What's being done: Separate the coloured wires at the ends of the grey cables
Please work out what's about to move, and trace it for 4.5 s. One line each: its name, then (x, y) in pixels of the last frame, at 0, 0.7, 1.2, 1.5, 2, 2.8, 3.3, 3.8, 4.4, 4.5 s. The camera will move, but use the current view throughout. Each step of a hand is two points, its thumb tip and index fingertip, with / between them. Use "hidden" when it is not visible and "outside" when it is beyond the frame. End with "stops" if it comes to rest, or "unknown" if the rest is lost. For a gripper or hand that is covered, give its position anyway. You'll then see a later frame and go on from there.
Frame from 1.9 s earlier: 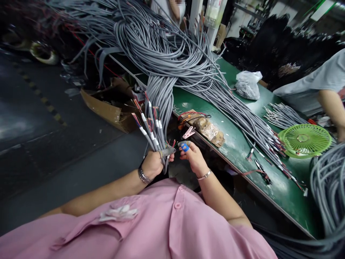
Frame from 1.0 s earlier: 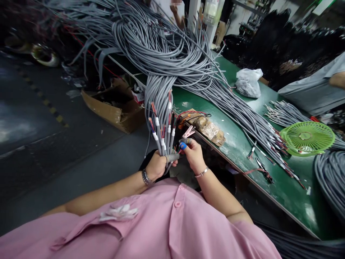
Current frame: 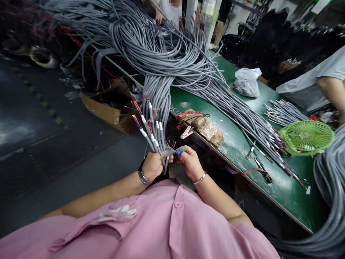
bundle of grey cables with coloured wire ends: (156, 138) (155, 139) (157, 134) (162, 129) (163, 129) (161, 131) stops
left hand: (172, 151)/(170, 151) (171, 152)/(170, 152) (173, 149)/(171, 149) (176, 146)/(176, 146) (176, 145)/(176, 145) (175, 148)/(173, 148) (173, 145)/(173, 147) stops
right hand: (178, 151)/(179, 153) (177, 151)/(177, 152) (200, 136)/(190, 139) (195, 130)/(185, 135) (194, 128)/(184, 132) (195, 129)/(184, 132) (194, 129)/(185, 133) (196, 128)/(185, 131) (194, 130)/(186, 134) (194, 129)/(184, 132)

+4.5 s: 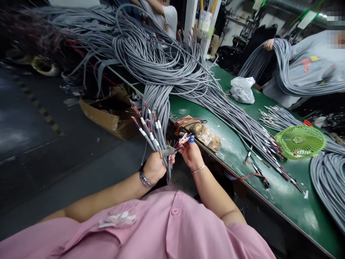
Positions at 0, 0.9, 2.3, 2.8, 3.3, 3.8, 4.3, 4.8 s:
bundle of grey cables with coloured wire ends: (157, 137) (158, 148) (154, 145) (156, 146) (155, 145) (158, 141) (163, 137) (161, 138)
left hand: (172, 150)/(171, 152) (174, 162)/(171, 163) (169, 158)/(169, 157) (170, 160)/(170, 161) (169, 158)/(169, 159) (172, 156)/(172, 158) (176, 151)/(176, 153) (174, 153)/(173, 156)
right hand: (192, 135)/(182, 138) (179, 158)/(179, 158) (177, 158)/(179, 159) (174, 156)/(175, 156) (176, 155)/(177, 157) (190, 139)/(184, 143) (192, 134)/(183, 138) (196, 135)/(184, 140)

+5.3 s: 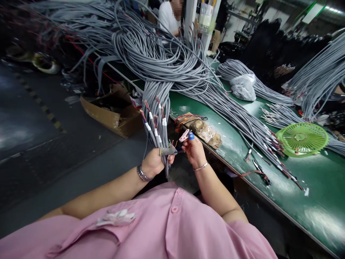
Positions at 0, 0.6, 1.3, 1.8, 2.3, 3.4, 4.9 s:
bundle of grey cables with coloured wire ends: (159, 135) (163, 133) (157, 135) (157, 135) (158, 135) (164, 130) (164, 149)
left hand: (174, 151)/(172, 153) (177, 148)/(175, 151) (171, 150)/(171, 153) (174, 146)/(172, 149) (175, 146)/(173, 148) (175, 144)/(175, 145) (174, 168)/(170, 171)
right hand: (191, 134)/(187, 138) (192, 130)/(185, 135) (189, 135)/(183, 137) (192, 135)/(184, 139) (192, 132)/(184, 134) (193, 133)/(186, 138) (170, 161)/(176, 162)

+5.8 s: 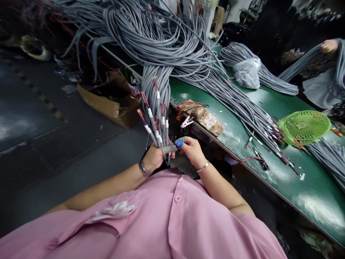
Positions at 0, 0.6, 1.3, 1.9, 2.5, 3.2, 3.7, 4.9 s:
bundle of grey cables with coloured wire ends: (160, 132) (157, 126) (162, 119) (165, 119) (162, 125) (157, 123) (160, 121) (166, 127)
left hand: (174, 148)/(173, 148) (174, 139)/(173, 140) (176, 132)/(176, 135) (179, 133)/(178, 136) (177, 140)/(175, 142) (172, 134)/(173, 136) (177, 131)/(176, 133) (180, 142)/(177, 144)
right hand: (175, 143)/(178, 145) (179, 137)/(181, 138) (193, 120)/(187, 126) (196, 117)/(185, 124) (182, 133)/(184, 138) (191, 126)/(186, 133) (192, 117)/(185, 122) (180, 133)/(180, 137)

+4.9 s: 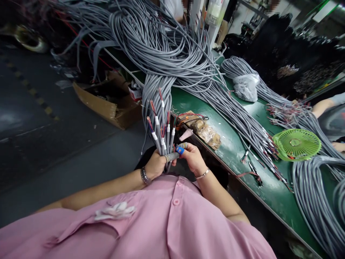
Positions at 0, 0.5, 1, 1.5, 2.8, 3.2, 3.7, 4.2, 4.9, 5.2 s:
bundle of grey cables with coloured wire ends: (164, 140) (158, 136) (162, 133) (166, 133) (159, 136) (157, 136) (156, 134) (157, 132) (156, 136) (155, 137)
left hand: (177, 155)/(175, 157) (174, 149)/(173, 152) (178, 147)/(175, 150) (180, 148)/(178, 148) (175, 150)/(172, 153) (173, 147)/(171, 147) (173, 144)/(171, 144) (174, 142)/(171, 144) (172, 146)/(171, 147) (173, 147)/(172, 146)
right hand: (178, 148)/(178, 150) (193, 134)/(184, 138) (192, 131)/(185, 135) (191, 130)/(187, 136) (177, 146)/(178, 146) (178, 146)/(181, 149) (188, 136)/(187, 140) (192, 130)/(185, 134) (181, 146)/(181, 147) (180, 145)/(181, 147)

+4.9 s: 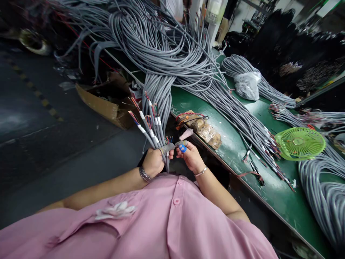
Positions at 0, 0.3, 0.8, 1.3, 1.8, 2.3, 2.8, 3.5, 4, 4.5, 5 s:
bundle of grey cables with coloured wire ends: (156, 136) (155, 137) (155, 137) (154, 135) (158, 131) (157, 134) (160, 138) (172, 142) (161, 141) (163, 138) (166, 141)
left hand: (172, 146)/(171, 147) (173, 147)/(173, 146) (172, 146)/(172, 148) (171, 147)/(173, 146) (174, 144)/(176, 143) (173, 148)/(175, 148) (176, 153)/(180, 147) (181, 163)/(183, 158) (175, 157)/(179, 156) (180, 155)/(183, 151) (180, 156)/(179, 159)
right hand: (181, 146)/(181, 147) (180, 145)/(181, 147) (182, 147)/(181, 148) (194, 135)/(185, 141) (192, 130)/(187, 134) (196, 134)/(187, 139) (187, 144)/(185, 145) (180, 150)/(180, 150) (192, 152)/(191, 152) (177, 156)/(178, 156) (194, 148)/(190, 149)

